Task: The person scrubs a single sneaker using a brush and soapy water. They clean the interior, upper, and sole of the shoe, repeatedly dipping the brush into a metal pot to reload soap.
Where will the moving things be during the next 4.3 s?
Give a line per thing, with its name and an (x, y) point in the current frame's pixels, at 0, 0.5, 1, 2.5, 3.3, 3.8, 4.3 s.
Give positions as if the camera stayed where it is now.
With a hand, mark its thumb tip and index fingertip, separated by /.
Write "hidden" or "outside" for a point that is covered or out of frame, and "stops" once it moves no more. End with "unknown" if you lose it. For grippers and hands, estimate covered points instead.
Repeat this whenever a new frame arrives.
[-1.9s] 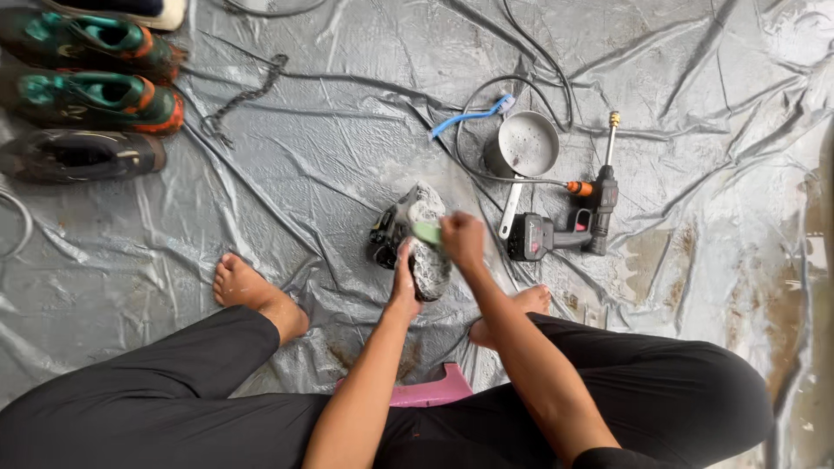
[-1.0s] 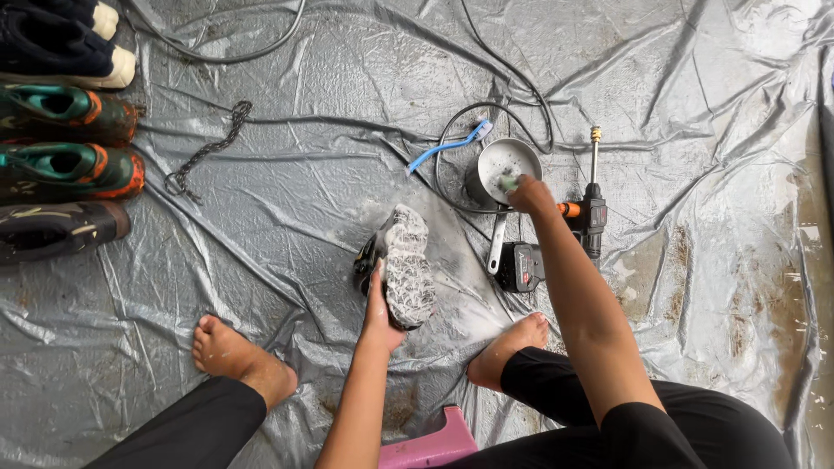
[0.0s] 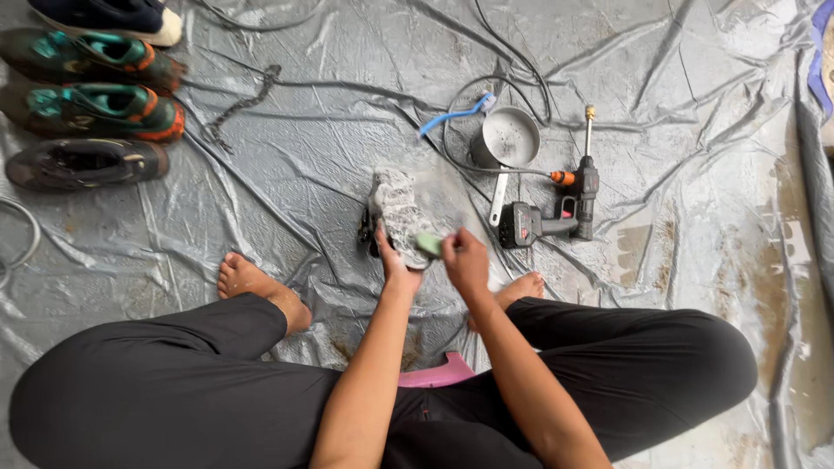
soapy black sneaker: (396, 215) (402, 215) (415, 230) (415, 229) (417, 237) (406, 216) (408, 216)
green scrub brush: (431, 244) (409, 248) (443, 231) (415, 229) (441, 233) (403, 249) (418, 248)
left hand: (378, 226)/(403, 222) (387, 217)/(414, 220) (399, 222)/(422, 226) (400, 234)/(421, 237) (410, 233)/(422, 247) (383, 225)/(408, 227) (388, 217)/(413, 217)
right hand: (443, 241)/(449, 251) (425, 247)/(433, 257) (461, 233)/(464, 248) (427, 229)/(428, 239) (455, 233)/(454, 249) (414, 243)/(416, 254) (436, 240)/(436, 251)

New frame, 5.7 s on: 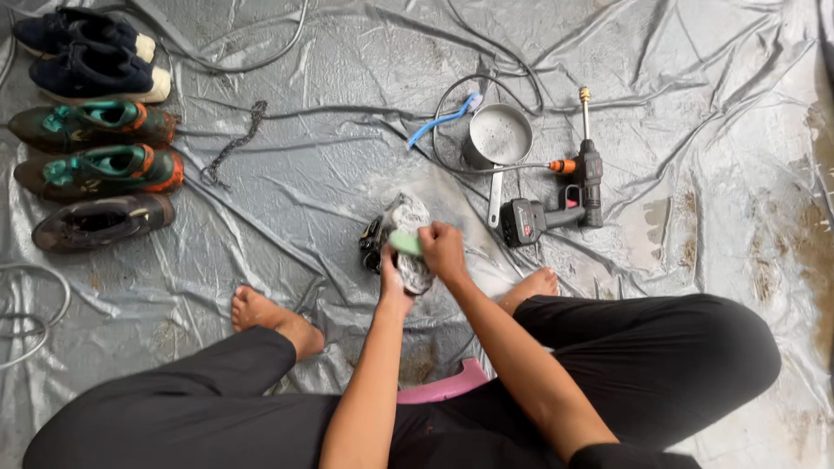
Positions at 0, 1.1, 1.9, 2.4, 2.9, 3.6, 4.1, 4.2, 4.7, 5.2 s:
soapy black sneaker: (403, 240) (405, 252) (392, 249) (394, 242) (386, 238) (384, 230) (389, 235) (390, 236) (396, 242) (389, 238)
green scrub brush: (407, 242) (432, 243) (404, 239) (443, 256) (402, 262) (425, 257) (404, 273) (433, 251) (400, 264) (410, 243)
left hand: (389, 238)/(414, 239) (394, 254)/(410, 264) (396, 240)/(410, 243) (383, 239)/(406, 238) (384, 232)/(404, 236) (363, 235)/(399, 230) (363, 222)/(396, 224) (366, 235)/(400, 241) (379, 231)/(417, 241) (400, 267)/(360, 232)
right hand: (422, 234)/(426, 248) (446, 243)/(446, 257) (417, 228)/(420, 239) (451, 254)/(456, 269) (443, 250)/(450, 268) (441, 246)/(447, 264) (416, 254)/(425, 268) (446, 235)/(455, 248) (411, 247)/(417, 259) (428, 235)/(431, 254)

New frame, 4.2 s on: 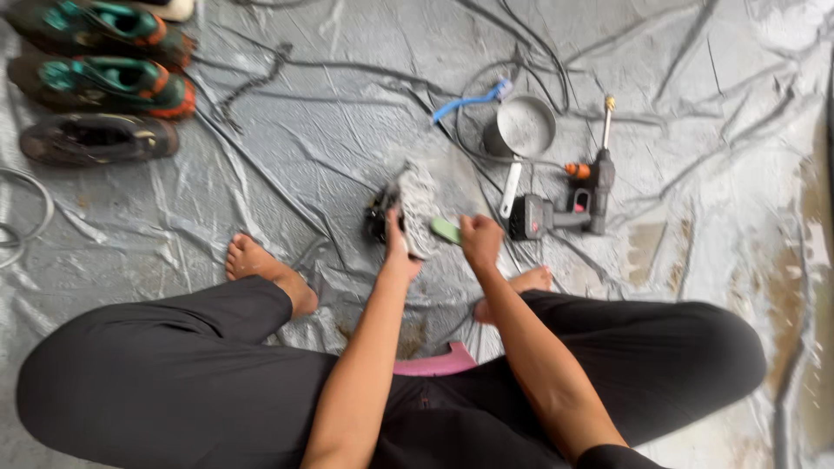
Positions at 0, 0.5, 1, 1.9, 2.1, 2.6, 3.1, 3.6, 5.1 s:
green scrub brush: (447, 231) (413, 238) (424, 219) (415, 209) (413, 214) (420, 211) (425, 198) (408, 201) (519, 138)
left hand: (389, 202)/(415, 216) (400, 201)/(432, 219) (417, 240)/(379, 199) (393, 255)/(375, 202) (398, 259)/(384, 199) (408, 250)/(393, 192) (413, 251)/(400, 199) (415, 249)/(405, 198) (377, 213)/(363, 234)
right hand: (463, 217)/(468, 232) (428, 223)/(430, 236) (443, 215)/(442, 234) (415, 219)/(427, 215) (408, 224)/(417, 211) (415, 225)/(426, 212) (419, 209)/(428, 197) (405, 217)/(414, 201) (513, 149)/(515, 145)

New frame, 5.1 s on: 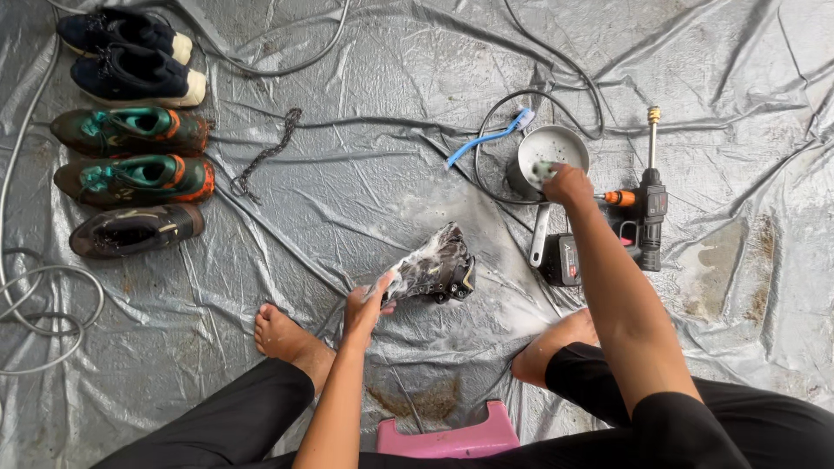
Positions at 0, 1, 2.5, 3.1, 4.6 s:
soapy black sneaker: (431, 268) (439, 259) (429, 243) (415, 244) (423, 247)
green scrub brush: (545, 172) (415, 286) (406, 295) (410, 284) (406, 282)
left hand: (392, 280)/(382, 297) (390, 273)/(403, 304) (395, 279)/(428, 288) (389, 281)/(407, 291) (384, 263)/(406, 276)
right hand: (539, 185)/(541, 178) (422, 312)/(418, 292) (419, 322)/(418, 302) (423, 310)/(423, 300) (418, 311)/(415, 291)

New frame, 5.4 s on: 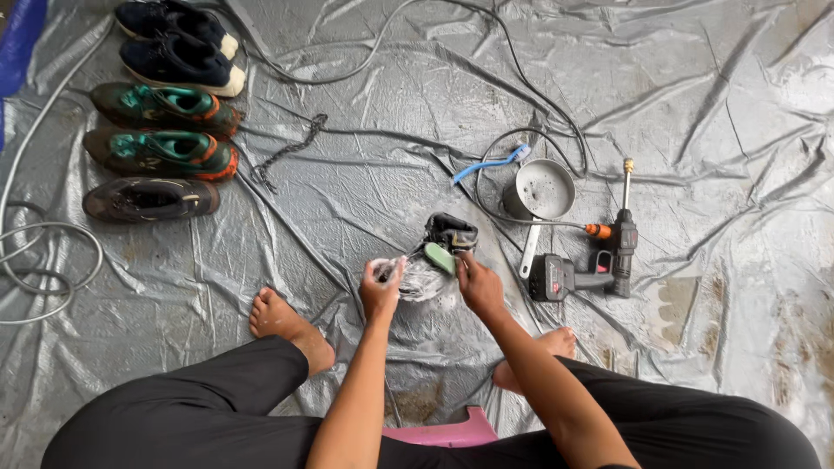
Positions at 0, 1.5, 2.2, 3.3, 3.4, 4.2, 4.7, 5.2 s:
green scrub brush: (442, 258) (448, 239) (473, 231) (419, 268) (445, 239) (455, 236) (433, 236) (433, 227)
left hand: (410, 266)/(392, 268) (426, 292)/(403, 283) (417, 287)/(385, 285) (419, 285)/(391, 281) (421, 284)/(391, 280) (420, 283)/(393, 279) (423, 284)/(399, 274) (445, 286)/(413, 281)
right hand: (454, 267)/(453, 260) (452, 251)/(451, 235) (468, 242)/(474, 236) (427, 288)/(427, 270) (451, 258)/(456, 247) (453, 257)/(461, 246) (440, 254)/(443, 238) (439, 241)/(445, 227)

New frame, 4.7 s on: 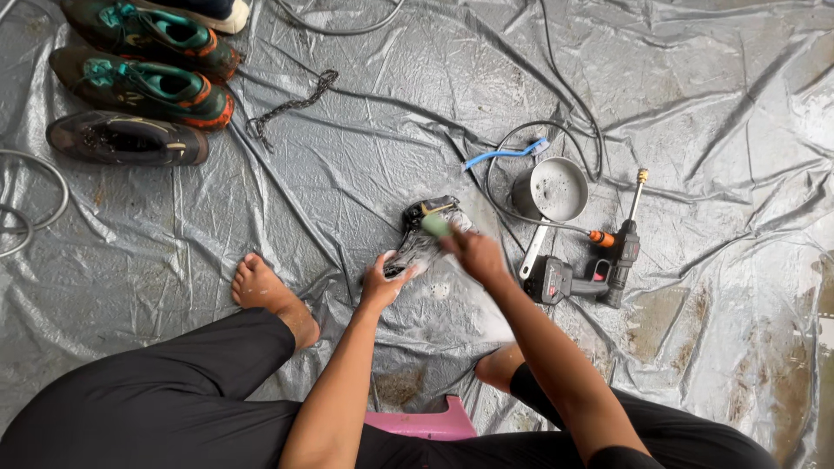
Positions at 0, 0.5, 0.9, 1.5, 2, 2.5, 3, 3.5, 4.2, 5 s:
soapy black sneaker: (425, 234) (427, 235) (430, 256) (431, 270) (432, 269) (432, 266) (432, 270) (430, 267) (433, 269) (436, 270)
green scrub brush: (438, 227) (438, 216) (428, 240) (413, 242) (445, 215) (418, 250) (435, 229) (434, 222) (445, 211) (431, 259)
left hand: (421, 275)/(396, 260) (444, 281)/(409, 269) (423, 239)/(403, 240) (431, 256)/(417, 244) (435, 264)/(404, 250) (401, 239)/(412, 247) (399, 241)/(409, 251) (388, 239)/(410, 247) (370, 242)/(395, 252) (389, 232)/(396, 238)
right hand: (443, 246)/(448, 229) (444, 232)/(451, 218) (432, 259)/(436, 241) (419, 262)/(422, 244) (450, 231)/(455, 220) (427, 269)/(428, 247) (438, 247)/(446, 231) (433, 239)/(441, 223) (440, 225)/(451, 215) (436, 274)/(437, 258)

